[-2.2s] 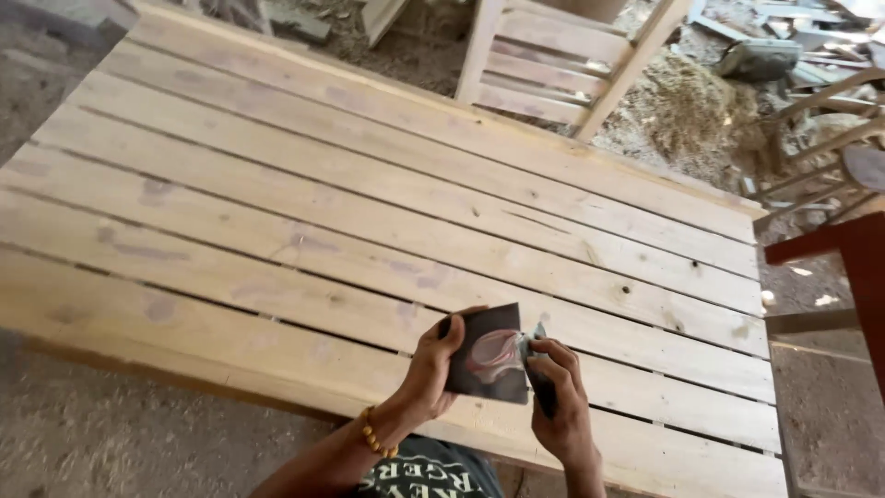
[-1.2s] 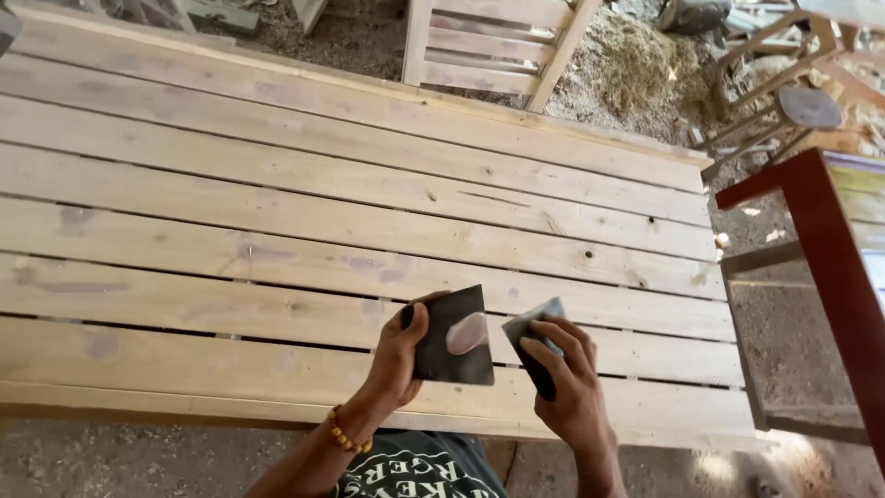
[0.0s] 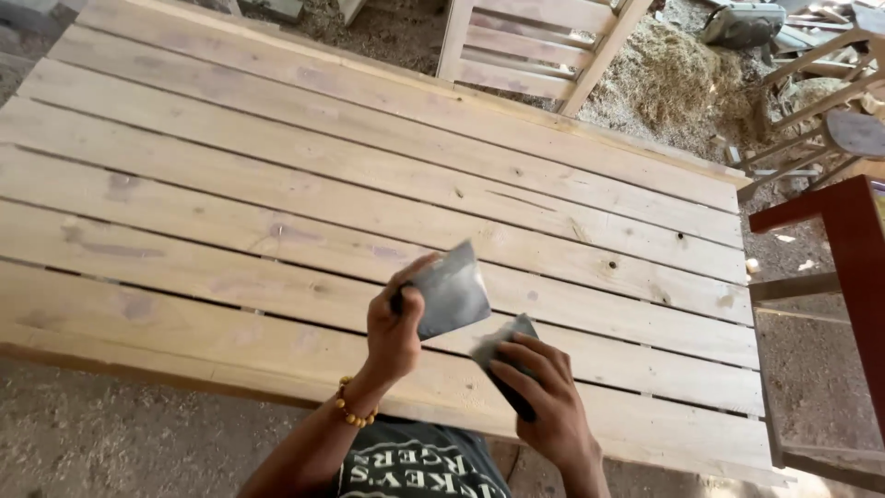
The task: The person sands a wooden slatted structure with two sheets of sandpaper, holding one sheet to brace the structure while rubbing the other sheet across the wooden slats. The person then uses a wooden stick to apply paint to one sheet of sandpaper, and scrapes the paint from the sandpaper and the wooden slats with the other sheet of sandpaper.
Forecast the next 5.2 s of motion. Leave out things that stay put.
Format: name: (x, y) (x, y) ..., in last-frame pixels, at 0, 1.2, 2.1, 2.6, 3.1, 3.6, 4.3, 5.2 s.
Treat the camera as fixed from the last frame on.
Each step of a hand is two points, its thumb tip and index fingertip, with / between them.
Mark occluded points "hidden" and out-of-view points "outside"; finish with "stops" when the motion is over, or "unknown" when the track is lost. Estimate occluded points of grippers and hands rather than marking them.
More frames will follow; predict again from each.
dark metal scraper with a blob of pink putty: (445, 293) (491, 321) (471, 322) (477, 341) (478, 329) (476, 331) (482, 328) (473, 334)
blue-grey metal scraper with black grip: (509, 362) (518, 342) (522, 341) (534, 344) (500, 364) (557, 340) (559, 333) (568, 341)
left hand: (425, 297)/(443, 272) (473, 324)/(492, 301) (446, 298)/(475, 289) (441, 298)/(476, 291) (467, 323)/(487, 298) (444, 296)/(477, 291) (461, 308)/(486, 295) (442, 295)/(475, 291)
right hand: (504, 392)/(489, 370) (510, 363)/(497, 340) (536, 373)/(516, 350) (540, 357)/(533, 334) (495, 389)/(473, 362) (541, 358)/(530, 337) (546, 352)/(534, 326) (551, 365)/(535, 339)

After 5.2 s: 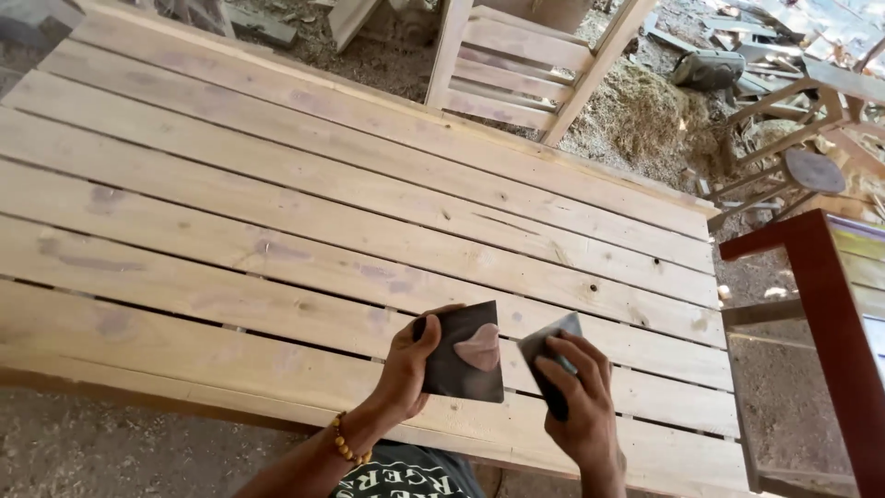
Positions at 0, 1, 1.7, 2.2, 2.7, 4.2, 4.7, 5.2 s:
dark metal scraper with a blob of pink putty: (462, 353) (474, 336) (467, 338) (473, 354) (473, 334) (472, 327) (453, 337) (451, 307)
blue-grey metal scraper with black grip: (555, 360) (493, 371) (515, 356) (524, 357) (490, 374) (490, 360) (510, 342) (485, 335)
left hand: (432, 313)/(464, 309) (466, 335)/(483, 310) (442, 311)/(472, 305) (439, 310)/(475, 304) (460, 333)/(480, 306) (464, 324)/(482, 303) (419, 298)/(457, 296) (423, 292)/(451, 284)
right hand: (538, 384)/(523, 358) (488, 398)/(465, 368) (534, 396)/(515, 365) (531, 367)/(526, 348) (487, 401)/(461, 370) (489, 385)/(466, 357) (514, 362)/(506, 340) (485, 372)/(472, 346)

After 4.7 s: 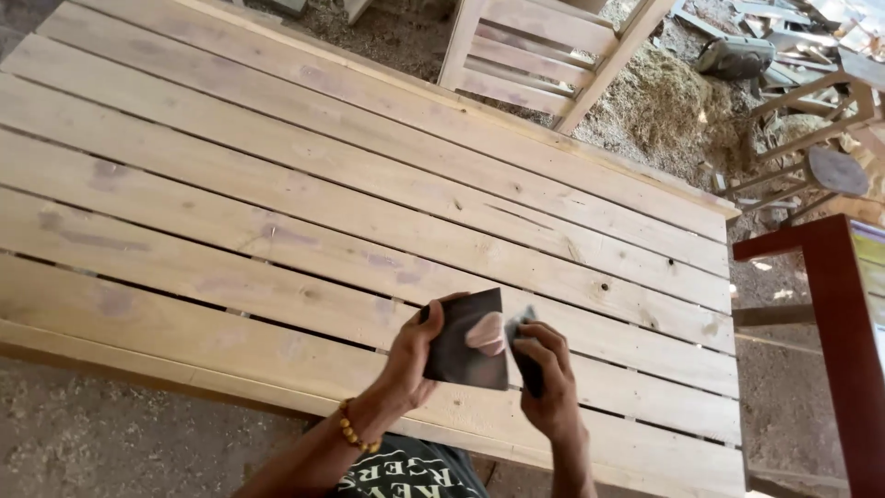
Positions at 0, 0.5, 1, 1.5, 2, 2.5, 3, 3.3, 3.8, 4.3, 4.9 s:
dark metal scraper with a blob of pink putty: (466, 340) (465, 308) (427, 279) (297, 194) (302, 217) (297, 232) (413, 200) (468, 213) (480, 159) (470, 193) (460, 210)
blue-grey metal scraper with black grip: (524, 347) (499, 339) (480, 281) (460, 156) (455, 124) (479, 106) (444, 215) (523, 233) (583, 197) (557, 152) (615, 168)
left hand: (433, 299)/(472, 297) (437, 292)/(465, 283) (406, 240)/(433, 255) (263, 162)/(293, 171) (273, 184)/(296, 198) (269, 199)/(288, 210) (387, 174)/(408, 183) (458, 177)/(477, 193) (473, 134)/(483, 147) (458, 162)/(466, 177) (445, 182)/(456, 195)
right hand: (527, 367)/(521, 346) (496, 376)/(485, 351) (491, 318)/(464, 288) (474, 153)/(468, 146) (467, 123)/(465, 120) (489, 100)/(495, 99) (449, 225)/(449, 197) (523, 260)/(514, 225) (582, 211)/(584, 191) (567, 150)/(560, 146) (619, 168)/(619, 162)

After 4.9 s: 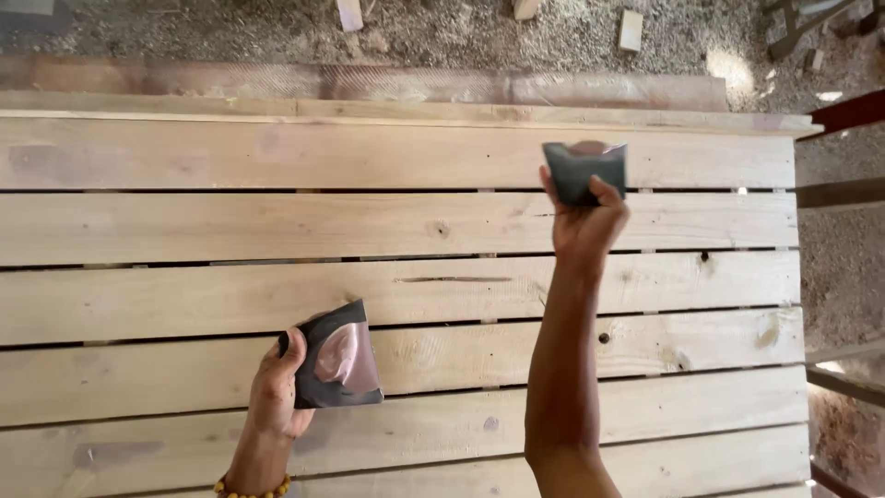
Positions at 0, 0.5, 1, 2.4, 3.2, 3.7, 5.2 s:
dark metal scraper with a blob of pink putty: (335, 358) (342, 361) (351, 367) (442, 318) (294, 330) (240, 361) (313, 365)
blue-grey metal scraper with black grip: (585, 172) (517, 143) (762, 176) (507, 320) (502, 148) (483, 214) (492, 240)
left hand: (291, 333)/(328, 321) (297, 332)/(333, 325) (309, 338)/(338, 325) (416, 278)/(434, 303) (236, 328)/(281, 305) (174, 371)/(222, 337) (260, 361)/(297, 342)
right hand: (590, 180)/(591, 150) (529, 139)/(525, 131) (769, 191)/(780, 157) (517, 347)/(485, 326) (524, 173)/(493, 150) (505, 231)/(476, 208) (507, 261)/(482, 233)

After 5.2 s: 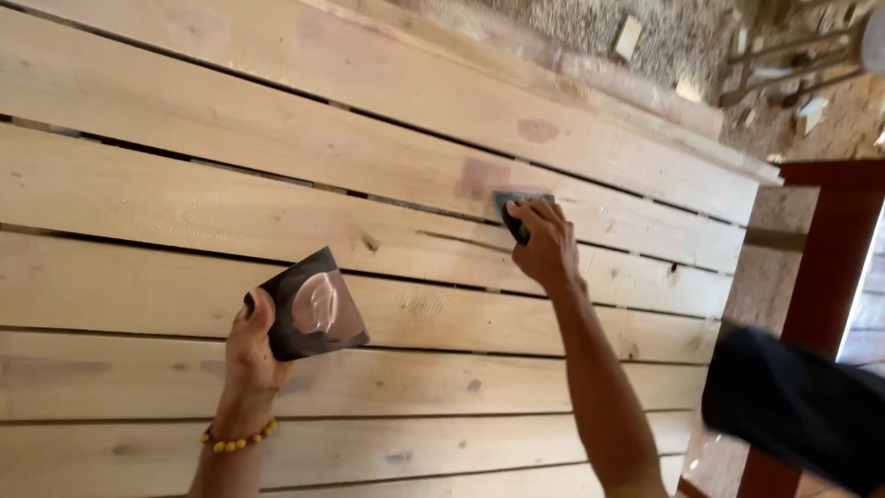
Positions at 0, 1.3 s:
dark metal scraper with a blob of pink putty: (312, 307) (234, 333)
blue-grey metal scraper with black grip: (521, 213) (356, 295)
left hand: (254, 294)/(294, 279) (162, 321)/(208, 301)
right hand: (529, 238)/(514, 204) (366, 316)/(348, 276)

